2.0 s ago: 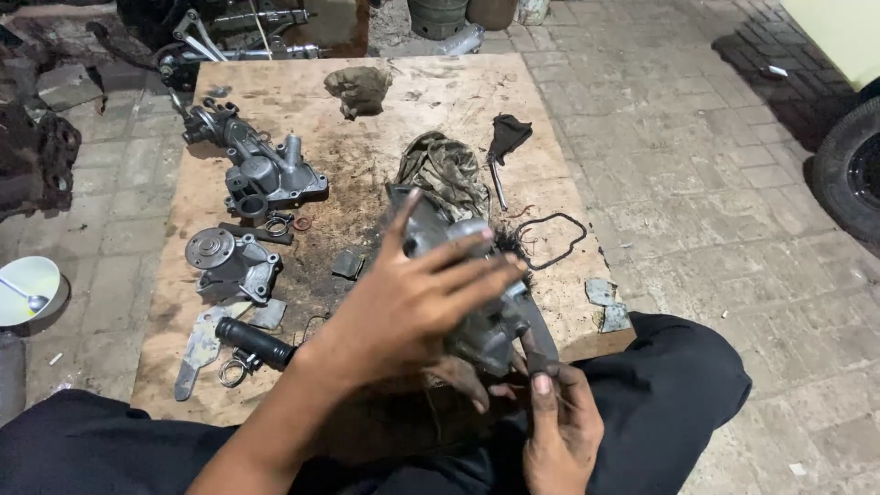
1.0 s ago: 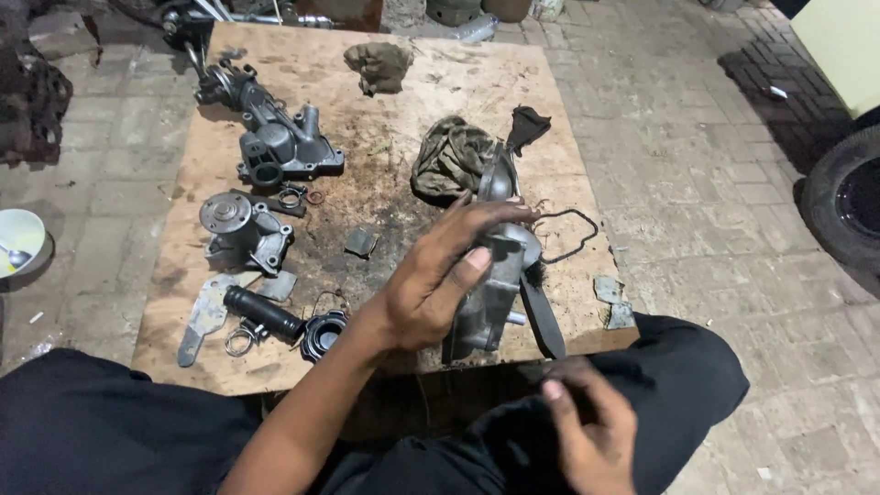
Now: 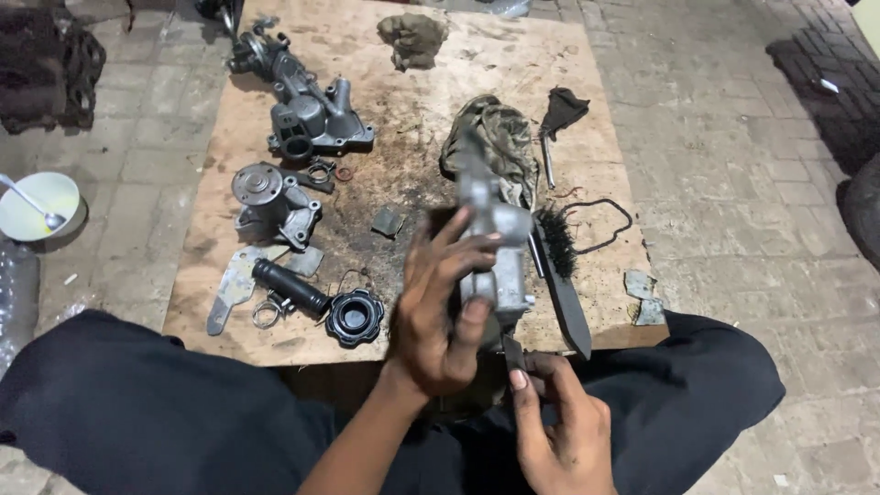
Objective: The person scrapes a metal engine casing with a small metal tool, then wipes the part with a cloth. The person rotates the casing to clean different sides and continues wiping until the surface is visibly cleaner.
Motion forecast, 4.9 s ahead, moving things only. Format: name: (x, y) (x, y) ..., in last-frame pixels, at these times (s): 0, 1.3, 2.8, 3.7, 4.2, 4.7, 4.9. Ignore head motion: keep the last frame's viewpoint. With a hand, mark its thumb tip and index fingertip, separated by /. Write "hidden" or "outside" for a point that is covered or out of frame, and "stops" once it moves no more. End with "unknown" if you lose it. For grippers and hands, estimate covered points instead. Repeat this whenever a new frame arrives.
gray metal engine casing: (490, 247) (466, 249) (473, 258) stops
small flat metal scraper blade: (514, 362) (518, 354) (526, 368) (525, 374) (525, 370) (537, 365) (542, 355)
left hand: (481, 298)/(495, 265) (474, 333)/(483, 290) (497, 335)/(494, 293) (498, 332)/(497, 292) stops
right hand: (518, 382)/(521, 374) (516, 376)/(506, 376) (526, 386)/(512, 387) (526, 390)/(511, 400) (525, 388)/(511, 391) (536, 385)/(537, 376) (544, 370)/(549, 358)

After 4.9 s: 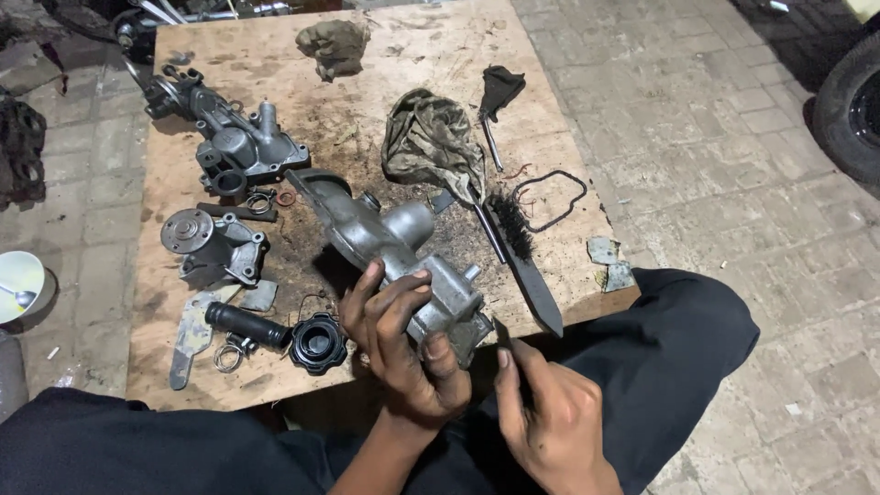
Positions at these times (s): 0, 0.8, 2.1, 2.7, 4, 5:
small flat metal scraper blade: (502, 345) (510, 336) (491, 366) (501, 349) (501, 352) (491, 361)
right hand: (506, 360)/(509, 347) (515, 350)/(517, 340) (493, 386)/(493, 374) (505, 368)/(504, 357) (504, 369)/(502, 360) (491, 376)/(489, 381)

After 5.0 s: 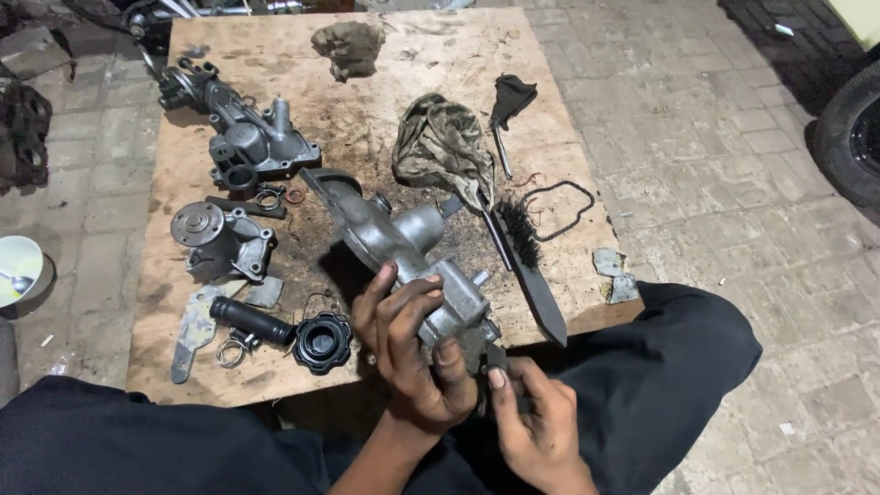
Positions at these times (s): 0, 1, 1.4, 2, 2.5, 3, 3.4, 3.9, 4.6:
right hand: (494, 379)/(492, 384) (485, 386)/(478, 394) (489, 392)/(477, 396) (499, 380)/(485, 378) (504, 377)/(496, 358) (504, 376)/(497, 356) (502, 379)/(497, 359) (509, 380)/(498, 370) (507, 367)/(492, 392)

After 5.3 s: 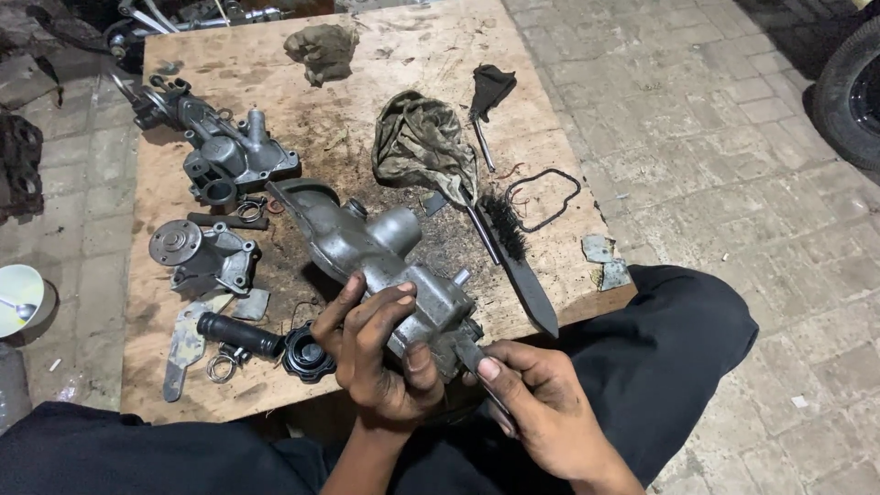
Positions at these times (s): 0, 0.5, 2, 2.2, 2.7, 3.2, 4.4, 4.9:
small flat metal scraper blade: (476, 359) (501, 359) (487, 358) (489, 346) (486, 351) (488, 348) (487, 346) (480, 344)
right hand: (485, 364)/(469, 388) (508, 368)/(499, 386) (494, 380)/(489, 374) (495, 366)/(490, 360) (491, 367)/(487, 356) (497, 365)/(495, 355) (494, 369)/(492, 354) (490, 366)/(490, 351)

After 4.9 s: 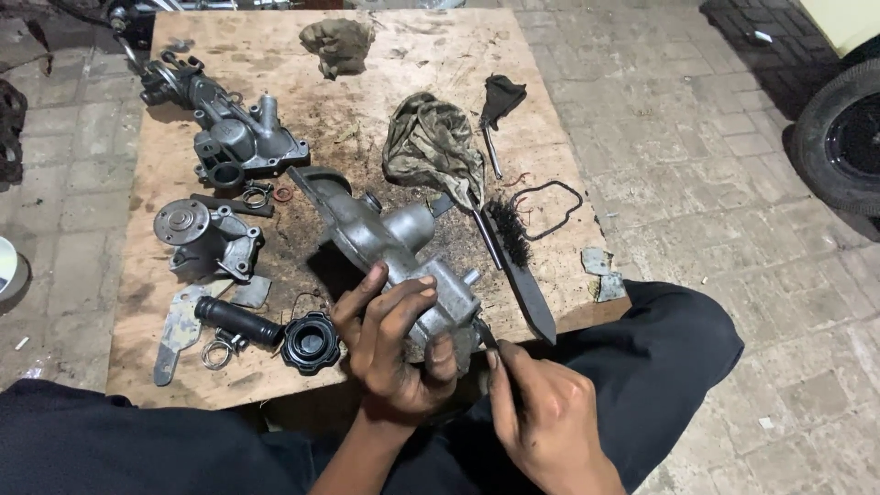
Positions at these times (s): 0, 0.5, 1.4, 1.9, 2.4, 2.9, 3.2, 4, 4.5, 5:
small flat metal scraper blade: (488, 342) (488, 342) (487, 333) (482, 333) (486, 330) stops
left hand: (445, 334)/(435, 299) (442, 332)/(432, 298) (441, 333)/(432, 300) (439, 333)/(429, 300) (432, 337)/(426, 304) stops
right hand: (497, 365)/(498, 350) (498, 361)/(497, 356) (502, 350)/(505, 345) (501, 353)/(515, 351) (505, 344)/(504, 343) (498, 332)/(492, 340) (502, 334)/(496, 350) (500, 334)/(498, 342) stops

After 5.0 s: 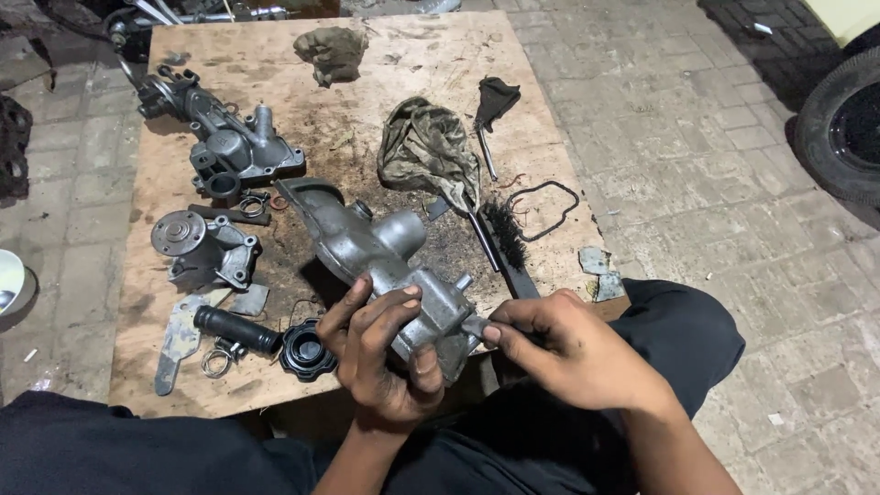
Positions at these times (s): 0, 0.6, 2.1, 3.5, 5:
small flat metal scraper blade: (480, 327) (477, 355) (499, 356) (520, 368) (467, 352)
left hand: (425, 340)/(417, 311) (426, 343)/(418, 312) (429, 344)/(418, 312) (430, 344)/(419, 312) (407, 355)/(407, 322)
right hand: (491, 341)/(487, 342) (486, 377)/(478, 376) (508, 378)/(507, 350) (525, 366)/(510, 364) (470, 361)/(474, 375)

